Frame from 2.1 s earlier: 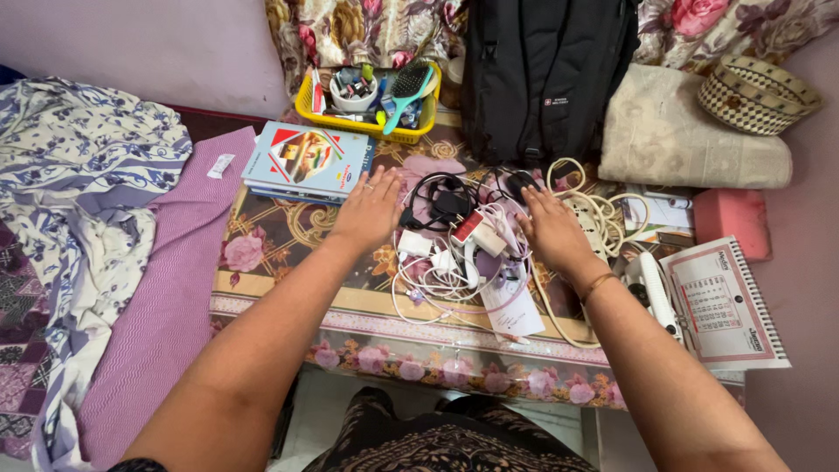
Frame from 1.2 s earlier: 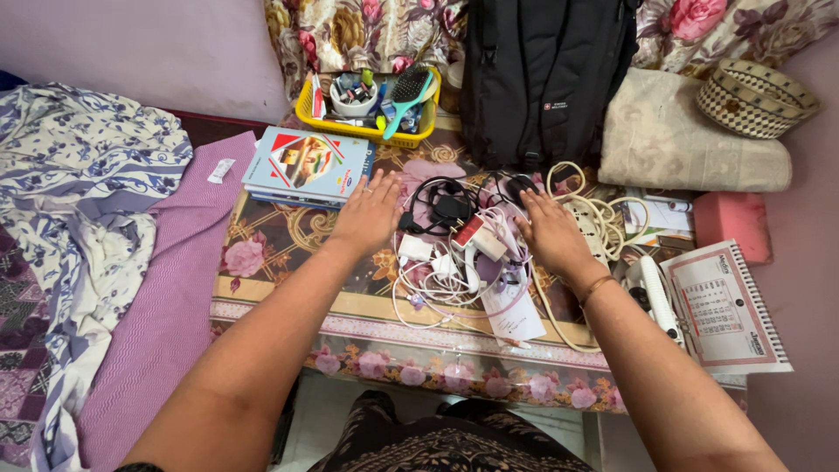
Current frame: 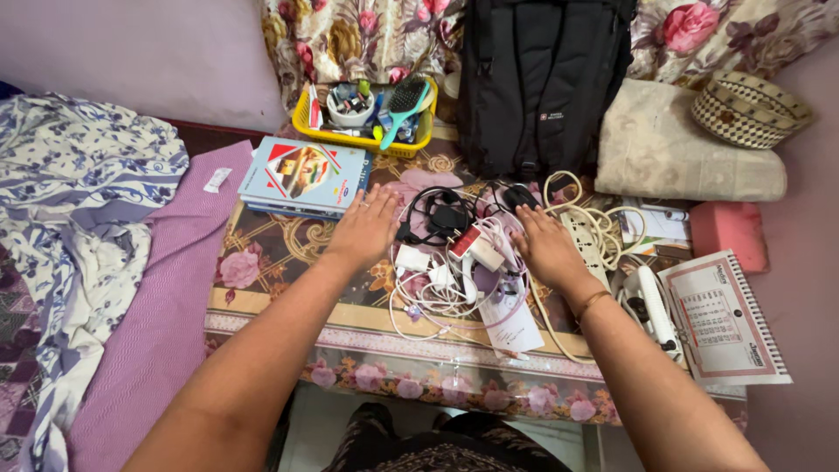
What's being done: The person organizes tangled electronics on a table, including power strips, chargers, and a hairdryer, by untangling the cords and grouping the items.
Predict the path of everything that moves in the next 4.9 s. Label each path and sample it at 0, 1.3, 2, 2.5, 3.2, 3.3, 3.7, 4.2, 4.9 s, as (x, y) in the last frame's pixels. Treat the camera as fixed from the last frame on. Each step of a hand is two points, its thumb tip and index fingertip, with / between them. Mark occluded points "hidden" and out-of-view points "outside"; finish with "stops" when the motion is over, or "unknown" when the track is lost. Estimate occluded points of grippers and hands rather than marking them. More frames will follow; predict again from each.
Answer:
red and white plug adapter: (464, 241) (455, 252) (488, 189) (481, 237) (391, 182) (418, 201) (450, 257) (450, 264) (476, 275)
white charger with white cable: (486, 254) (474, 264) (507, 226) (498, 267) (535, 290) (522, 283) (501, 280) (492, 295) (478, 320)
left hand: (398, 222)/(395, 190) (453, 284)/(446, 237) (505, 206)/(504, 196) (485, 250)/(477, 207) (403, 191)/(398, 171) (423, 205)/(422, 193) (447, 250)/(453, 254) (448, 248)/(456, 258) (462, 254)/(470, 261)
right hand: (514, 234)/(520, 206) (475, 282)/(480, 261) (510, 228)/(506, 215) (487, 273)/(493, 269) (523, 296)/(528, 291) (511, 288)/(524, 283) (498, 287)/(515, 275) (467, 281)/(477, 247) (489, 280)/(481, 281)

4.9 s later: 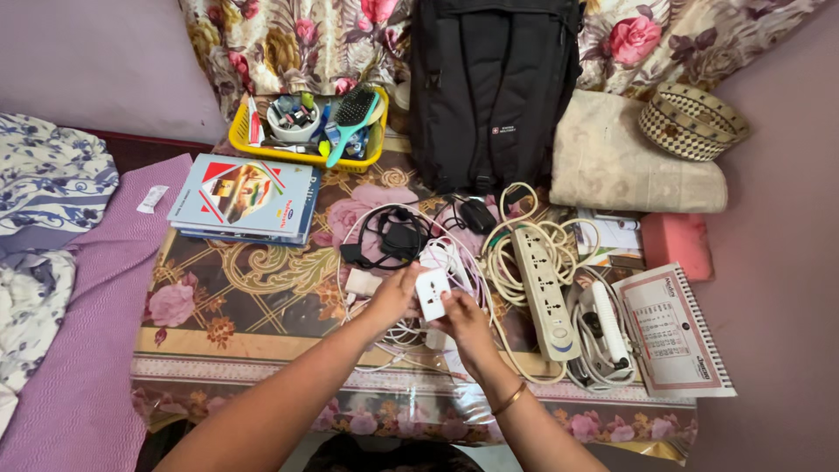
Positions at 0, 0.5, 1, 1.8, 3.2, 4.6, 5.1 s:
red and white plug adapter: (433, 294) (419, 286) (255, 269) (194, 256) (181, 241) (180, 254) (180, 254)
white charger with white cable: (437, 340) (437, 340) (437, 340) (437, 340) (437, 340) (417, 262) (411, 316)
left hand: (418, 270)/(428, 275) (412, 288)/(409, 270) (266, 274)/(268, 268) (215, 278)/(212, 263) (214, 249)/(204, 251) (419, 248)/(425, 250) (426, 289)/(426, 312)
right hand: (447, 297)/(440, 297) (428, 293)/(420, 292) (288, 288)/(281, 275) (222, 282)/(221, 270) (264, 287)/(267, 271) (417, 297)/(440, 265) (427, 307)/(424, 306)

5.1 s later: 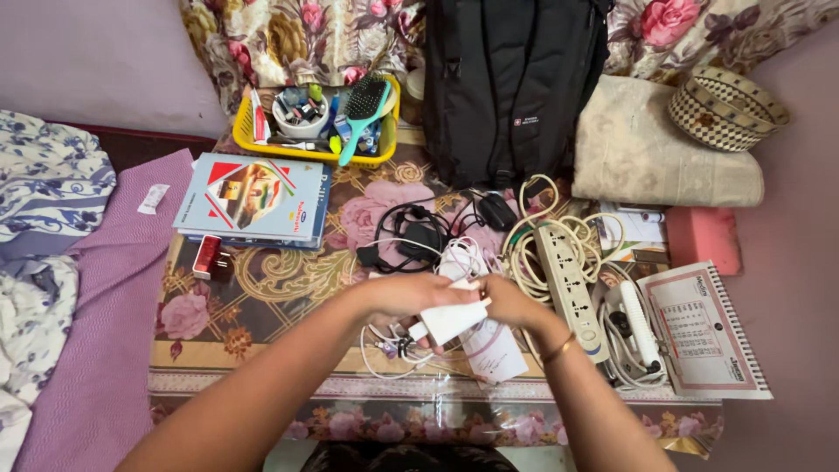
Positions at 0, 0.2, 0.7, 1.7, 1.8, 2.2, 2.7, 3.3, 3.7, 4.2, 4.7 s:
white charger with white cable: (452, 319) (438, 308) (424, 234) (418, 230) (425, 245) (434, 284) (431, 218) (405, 196) (431, 236) (410, 239) (424, 228)
left hand: (473, 293)/(470, 315) (460, 293)/(439, 296) (431, 216)/(422, 220) (400, 198)/(433, 213) (414, 209)/(445, 232) (456, 272)/(433, 278) (446, 234)/(408, 217) (385, 166)/(411, 176) (429, 197)/(453, 231) (424, 229)/(399, 223) (412, 197)/(444, 212)
right hand: (464, 306)/(461, 305) (477, 281)/(483, 276) (445, 245)/(434, 273) (433, 323)/(443, 352) (428, 317)/(443, 339) (464, 264)/(475, 259) (459, 206)/(460, 223) (409, 261)/(399, 282) (443, 276)/(437, 277) (458, 231)/(454, 236) (421, 308)/(416, 326)

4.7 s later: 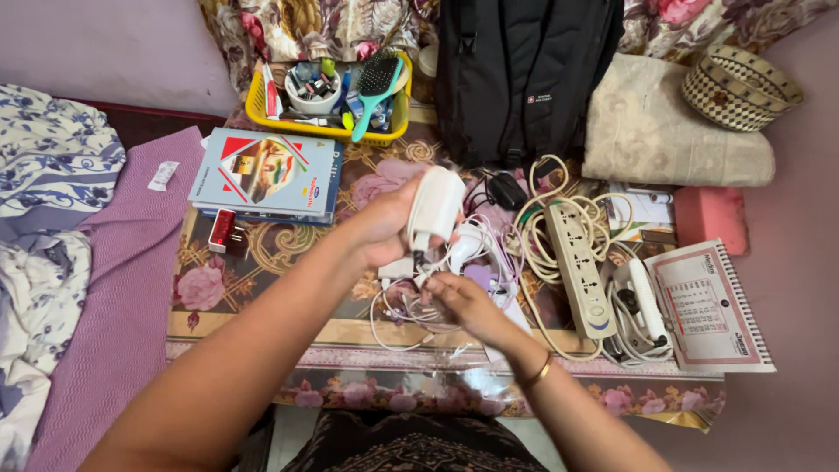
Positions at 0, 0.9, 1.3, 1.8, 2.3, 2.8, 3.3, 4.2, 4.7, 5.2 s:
white charger with white cable: (437, 205) (423, 226) (430, 229) (422, 215) (429, 261) (430, 232) (423, 228) (429, 231) (423, 235) (415, 250)
left hand: (426, 172)/(457, 188) (425, 197)/(439, 219) (422, 204)/(438, 215) (406, 186)/(429, 197) (442, 234)/(443, 251) (446, 218)/(438, 219) (435, 218)/(430, 213) (421, 217)/(415, 206) (420, 219)/(413, 211) (409, 228)/(404, 227)
right hand: (433, 284)/(427, 302) (435, 240)/(432, 215) (455, 229)/(456, 207) (443, 252)/(436, 230) (454, 267)/(448, 267) (456, 233)/(450, 215) (436, 250)/(430, 244) (452, 225)/(448, 223) (439, 238)/(437, 234) (438, 235)/(433, 226)

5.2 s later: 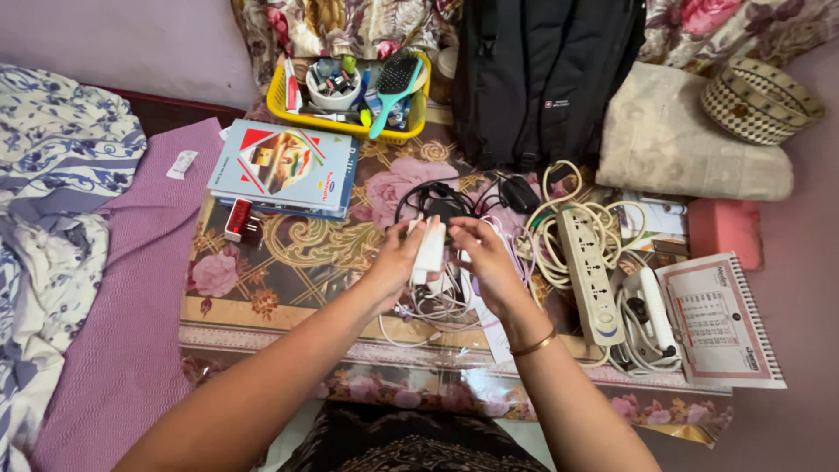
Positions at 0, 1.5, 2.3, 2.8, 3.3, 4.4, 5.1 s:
white charger with white cable: (429, 249) (336, 252) (274, 228) (278, 221) (281, 223) (284, 231) (284, 231)
left hand: (423, 227)/(418, 226) (353, 245)/(352, 238) (285, 256)/(259, 223) (289, 250)/(261, 244) (288, 252)/(268, 248) (450, 280)/(443, 278) (483, 282)/(485, 272)
right hand: (453, 235)/(447, 226) (380, 236)/(375, 235) (314, 225)/(313, 229) (315, 216)/(324, 221) (316, 219)/(318, 226) (530, 295)/(524, 296) (515, 298)/(514, 286)

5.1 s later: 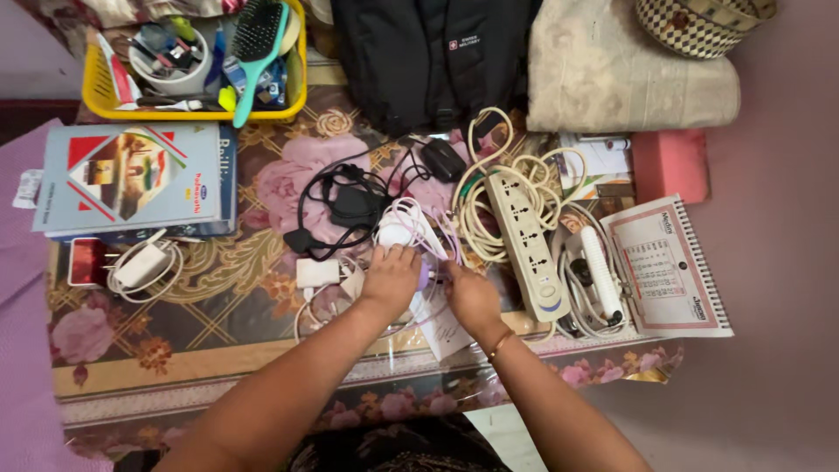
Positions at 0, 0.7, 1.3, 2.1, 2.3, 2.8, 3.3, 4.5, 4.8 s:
purple bunny charger with lilac cable: (422, 274) (429, 266) (452, 291) (386, 194) (364, 178) (350, 195) (357, 222) (384, 243) (387, 250)
left hand: (411, 272)/(413, 260) (432, 306)/(421, 293) (403, 282)/(397, 259) (382, 207)/(403, 188) (371, 188)/(371, 169) (374, 210)/(365, 185) (385, 244)/(380, 193) (388, 245)/(402, 227) (396, 256)/(405, 255)
right hand: (449, 284)/(447, 270) (458, 273)/(453, 270) (487, 278)/(477, 273) (423, 232)/(413, 214) (385, 251)/(397, 243) (382, 260)/(398, 253) (408, 271)/(404, 261) (422, 173)/(417, 173) (402, 186)/(406, 183)

